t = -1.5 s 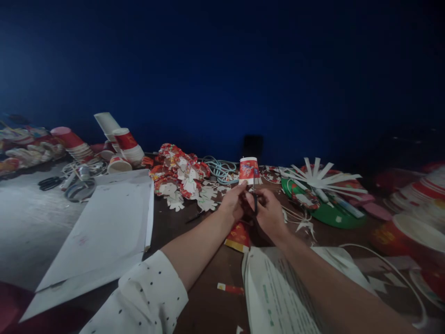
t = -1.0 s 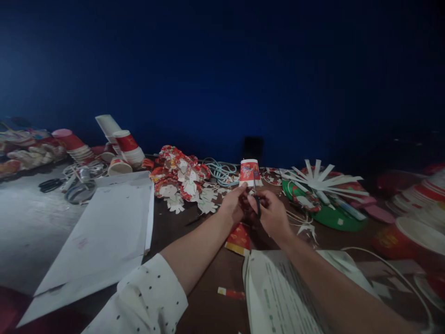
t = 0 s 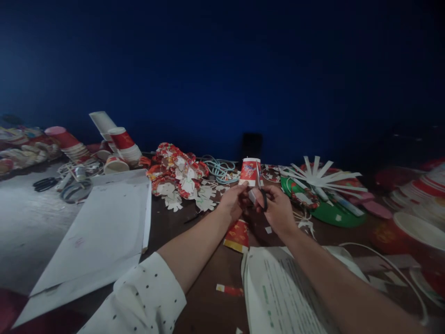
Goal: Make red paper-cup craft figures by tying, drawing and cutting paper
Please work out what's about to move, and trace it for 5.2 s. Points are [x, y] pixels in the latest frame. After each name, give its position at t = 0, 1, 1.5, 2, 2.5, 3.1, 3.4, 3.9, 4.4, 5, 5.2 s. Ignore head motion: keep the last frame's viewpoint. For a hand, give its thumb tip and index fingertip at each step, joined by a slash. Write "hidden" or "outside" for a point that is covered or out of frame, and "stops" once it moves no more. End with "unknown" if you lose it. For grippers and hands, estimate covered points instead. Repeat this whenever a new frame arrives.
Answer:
red patterned paper cup: [250, 172] [244, 166] [244, 167] [245, 167] [250, 170] [251, 172] [244, 169] [241, 166] [244, 168] stops
black-handled scissors: [261, 190] [249, 199] [249, 199] [250, 200] [254, 197] [259, 191] [261, 191] [252, 198] [250, 201] [251, 198] [252, 196]
left hand: [249, 180]/[245, 187] [240, 174]/[238, 183] [240, 176]/[239, 183] [241, 175]/[240, 185] [245, 179]/[248, 190] [245, 179]/[243, 188] [233, 175]/[233, 177] [235, 174]/[234, 177] [241, 176]/[240, 180] [241, 177]/[241, 180] [243, 176]/[244, 185]
right hand: [252, 190]/[257, 192] [241, 203]/[245, 198] [243, 201]/[246, 198] [244, 199]/[247, 198] [246, 196]/[250, 196] [250, 192]/[255, 192] [253, 190]/[258, 195] [243, 199]/[248, 197] [242, 202]/[247, 199] [245, 200]/[249, 200] [245, 197]/[249, 196]

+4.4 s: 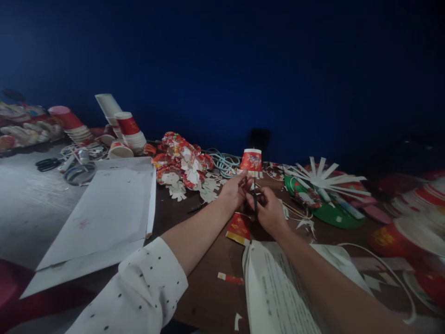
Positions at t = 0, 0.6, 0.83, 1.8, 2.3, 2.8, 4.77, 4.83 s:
red patterned paper cup: [251, 162] [251, 162] [253, 164] [259, 167] [252, 166] [247, 160] [257, 167] [255, 166]
black-handled scissors: [255, 196] [256, 193] [257, 191] [265, 186] [264, 189] [253, 195] [267, 187] [268, 188]
left hand: [247, 170]/[246, 175] [247, 171]/[247, 175] [250, 171]/[250, 180] [254, 174]/[253, 183] [243, 170]/[242, 173] [240, 168]/[240, 170] [249, 171]/[247, 178] [246, 171]/[244, 175]
right hand: [248, 196]/[251, 194] [250, 194]/[253, 195] [251, 192]/[254, 191] [254, 187]/[259, 187] [254, 188]/[258, 188] [245, 197]/[249, 194] [258, 187]/[262, 188] [259, 186]/[263, 189]

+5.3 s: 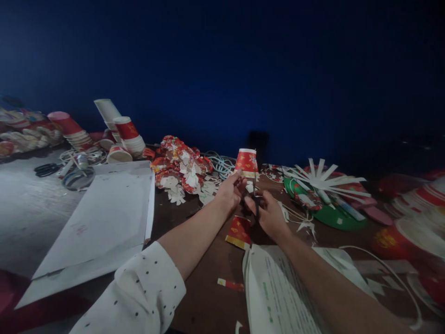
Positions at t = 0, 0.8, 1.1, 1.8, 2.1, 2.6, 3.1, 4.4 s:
red patterned paper cup: [246, 162] [250, 165] [254, 168] [256, 171] [256, 171] [250, 167] [247, 165] hidden
black-handled scissors: [255, 198] [255, 197] [259, 194] [263, 191] [266, 192] [260, 195] [254, 198] [258, 194]
left hand: [240, 171]/[239, 174] [245, 174]/[246, 177] [250, 175]/[250, 185] [254, 177]/[255, 189] [250, 176]/[248, 183] [242, 172]/[241, 175] [240, 171]/[240, 174] unknown
right hand: [246, 199]/[251, 196] [249, 198]/[252, 199] [251, 194]/[254, 192] [253, 190]/[256, 190] [258, 188]/[260, 192] [250, 193]/[254, 193] [245, 200]/[250, 198] [250, 193]/[252, 193]

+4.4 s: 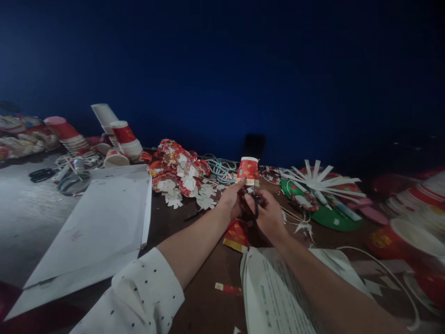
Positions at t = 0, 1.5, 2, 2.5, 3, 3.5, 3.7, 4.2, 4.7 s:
red patterned paper cup: hidden [242, 167] [246, 168] [248, 169] [250, 172] [252, 172] [248, 171] [244, 168] [245, 169]
right hand: [247, 196]/[249, 195] [241, 203]/[246, 201] [244, 200]/[248, 201] [245, 198]/[248, 196] [248, 194]/[250, 194] [252, 194]/[256, 195] [251, 194]/[256, 195] [240, 203]/[246, 200] [241, 202]/[246, 200]

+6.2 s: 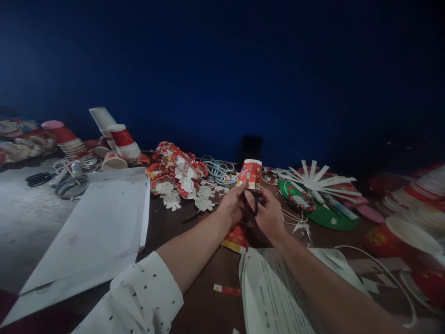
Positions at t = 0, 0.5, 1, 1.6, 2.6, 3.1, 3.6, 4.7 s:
left hand: [246, 181]/[249, 189] [241, 177]/[240, 182] [236, 174]/[236, 177] [239, 176]/[239, 181] [244, 179]/[246, 189] [245, 180]/[247, 188] [247, 181]/[250, 193] [240, 178]/[240, 180]
right hand: [246, 194]/[248, 193] [250, 194]/[253, 195] [243, 199]/[246, 197] [240, 202]/[244, 199] [244, 196]/[245, 195] [246, 197]/[248, 195] [248, 192]/[249, 193] [243, 200]/[245, 200]

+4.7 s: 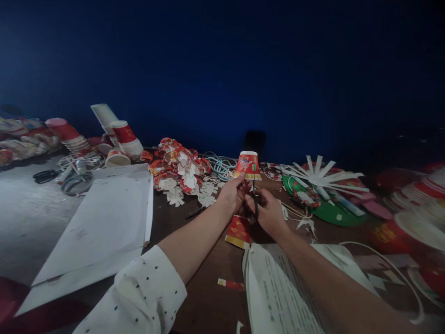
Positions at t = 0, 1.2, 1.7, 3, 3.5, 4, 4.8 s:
black-handled scissors: [254, 197] [255, 194] [260, 191] [253, 196] [255, 196] [258, 193] [265, 188]
left hand: [244, 173]/[244, 176] [247, 172]/[248, 181] [251, 176]/[253, 188] [244, 174]/[244, 177] [245, 173]/[244, 178] [249, 175]/[248, 186] [254, 174]/[251, 185]
right hand: [246, 196]/[249, 196] [247, 195]/[249, 195] [251, 190]/[252, 189] [244, 198]/[247, 196] [246, 197]/[248, 197] [248, 194]/[250, 195] [255, 187]/[255, 190]

